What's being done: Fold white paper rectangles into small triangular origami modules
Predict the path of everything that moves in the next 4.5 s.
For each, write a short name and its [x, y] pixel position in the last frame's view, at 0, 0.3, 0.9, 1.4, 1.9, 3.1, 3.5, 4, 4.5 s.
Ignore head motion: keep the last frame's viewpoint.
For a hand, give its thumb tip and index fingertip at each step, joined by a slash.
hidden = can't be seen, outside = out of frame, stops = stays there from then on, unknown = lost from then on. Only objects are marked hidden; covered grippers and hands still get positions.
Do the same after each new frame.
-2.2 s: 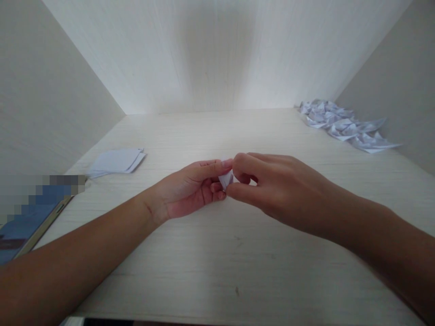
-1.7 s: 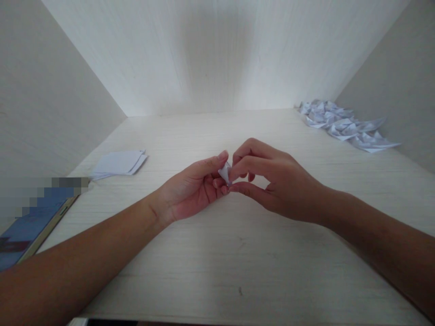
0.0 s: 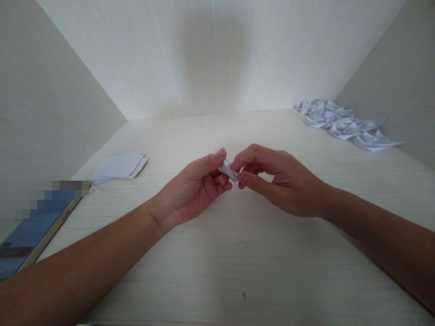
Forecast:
small folded white paper: [229, 171] [228, 171] [227, 170] [229, 168] [226, 163] [231, 158] [236, 159] [241, 162] [241, 168]
left hand: [226, 148]/[227, 162] [226, 149]/[226, 163] [229, 148]/[228, 164] [229, 147]/[230, 163] [217, 146]/[226, 158] [215, 136]/[227, 152] [224, 149]/[234, 156] [233, 156]/[236, 168] [237, 158]/[241, 167]
right hand: [237, 177]/[234, 175] [238, 179]/[234, 183] [241, 184]/[234, 183] [241, 181]/[239, 177] [242, 179]/[233, 177] [242, 159]/[244, 155] [248, 155]/[244, 149] [248, 154]/[247, 149] [239, 157]/[242, 153]

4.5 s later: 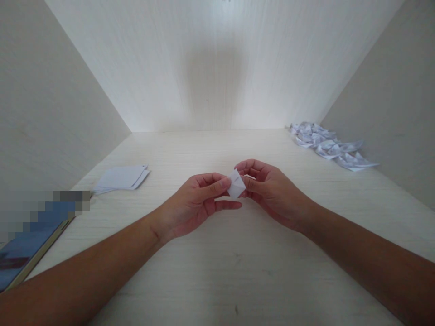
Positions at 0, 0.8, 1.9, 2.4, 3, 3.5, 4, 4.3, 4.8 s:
small folded white paper: [236, 185] [232, 184] [235, 193] [235, 194] [233, 199] [230, 191] [230, 185] [233, 182] [233, 180]
left hand: [233, 176]/[236, 185] [236, 183]/[231, 179] [236, 190]/[230, 184] [239, 192]/[231, 195] [239, 194]/[226, 201] [235, 187]/[223, 196] [231, 181]/[221, 194] [231, 179]/[224, 192] [232, 180]/[224, 192]
right hand: [234, 176]/[237, 171] [229, 181]/[229, 182] [231, 180]/[230, 187] [232, 183]/[234, 193] [230, 184]/[235, 196] [230, 184]/[238, 199] [227, 185]/[237, 196] [225, 190]/[232, 198] [228, 194]/[234, 201]

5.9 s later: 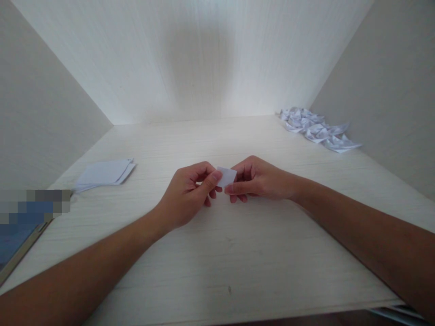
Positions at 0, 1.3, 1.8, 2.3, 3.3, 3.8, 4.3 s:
small folded white paper: [226, 177] [227, 190] [221, 174] [230, 205] [228, 224] [224, 221] [223, 221]
left hand: [226, 174]/[219, 187] [222, 196]/[228, 183] [227, 188]/[229, 170] [220, 205]/[228, 201] [225, 214]/[226, 218] [225, 214]/[224, 214] [221, 216]/[228, 213]
right hand: [222, 194]/[229, 198] [234, 195]/[249, 200] [224, 181]/[234, 179] [239, 203]/[238, 198] [241, 217]/[243, 235] [246, 226]/[227, 239] [236, 219]/[230, 229]

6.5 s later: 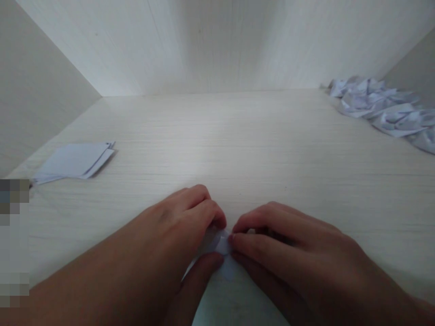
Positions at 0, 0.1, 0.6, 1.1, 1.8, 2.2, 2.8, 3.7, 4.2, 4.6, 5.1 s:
small folded white paper: [220, 242] [221, 242] [234, 216] [246, 215] [249, 208] [250, 210] [254, 214] [254, 216] [258, 218] [256, 225] [247, 231]
right hand: [244, 244]/[234, 260] [243, 242]/[232, 256] [249, 227]/[248, 245] [255, 208]/[259, 227] [254, 203]/[264, 214] [256, 205]/[261, 219] [258, 211]/[261, 222] [255, 216]/[257, 219] [251, 221]/[257, 227] [245, 238]/[256, 233] [240, 239]/[245, 236]

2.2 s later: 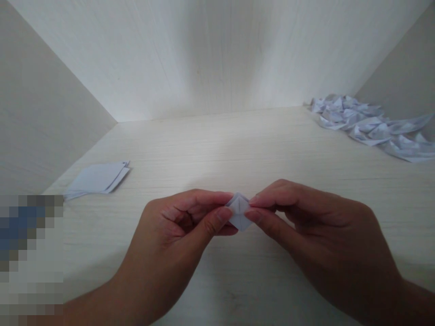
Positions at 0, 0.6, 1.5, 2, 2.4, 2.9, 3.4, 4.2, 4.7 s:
small folded white paper: [239, 211] [241, 213] [241, 215] [243, 216] [243, 222] [238, 227] [241, 227] [241, 230] [242, 223]
left hand: [240, 209]/[244, 203] [243, 213]/[247, 204] [239, 211]/[249, 213] [242, 215]/[253, 215] [243, 217]/[249, 218] [239, 216]/[246, 213] [245, 220]/[243, 213] [232, 226]/[212, 226] [234, 222]/[229, 230]
right hand: [244, 207]/[248, 217] [244, 211]/[245, 218] [242, 215]/[243, 217] [239, 218]/[243, 222] [234, 230]/[243, 228] [232, 233]/[236, 231] [235, 226]/[239, 224] [244, 228]/[248, 221] [249, 220]/[257, 224]

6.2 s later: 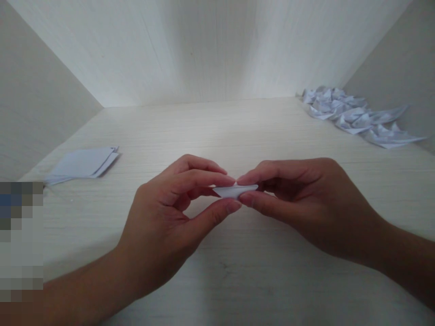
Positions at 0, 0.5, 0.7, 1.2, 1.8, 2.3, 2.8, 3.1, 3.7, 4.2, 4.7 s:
left hand: [237, 198]/[238, 186] [238, 197]/[233, 188] [234, 186]/[233, 181] [238, 192]/[239, 189] [234, 184]/[230, 184] [230, 181]/[229, 182] [235, 185]/[231, 186] [236, 189]/[234, 189] [238, 190]/[235, 191] [235, 193]/[235, 193] [238, 190]/[232, 183]
right hand: [237, 197]/[234, 192] [232, 188]/[230, 194] [232, 185]/[232, 191] [233, 187]/[235, 197] [231, 193]/[235, 196] [232, 190]/[233, 194] [226, 195]/[227, 193] [225, 198]/[225, 196] [229, 199]/[226, 200] [231, 193]/[230, 199] [238, 189]/[237, 197]

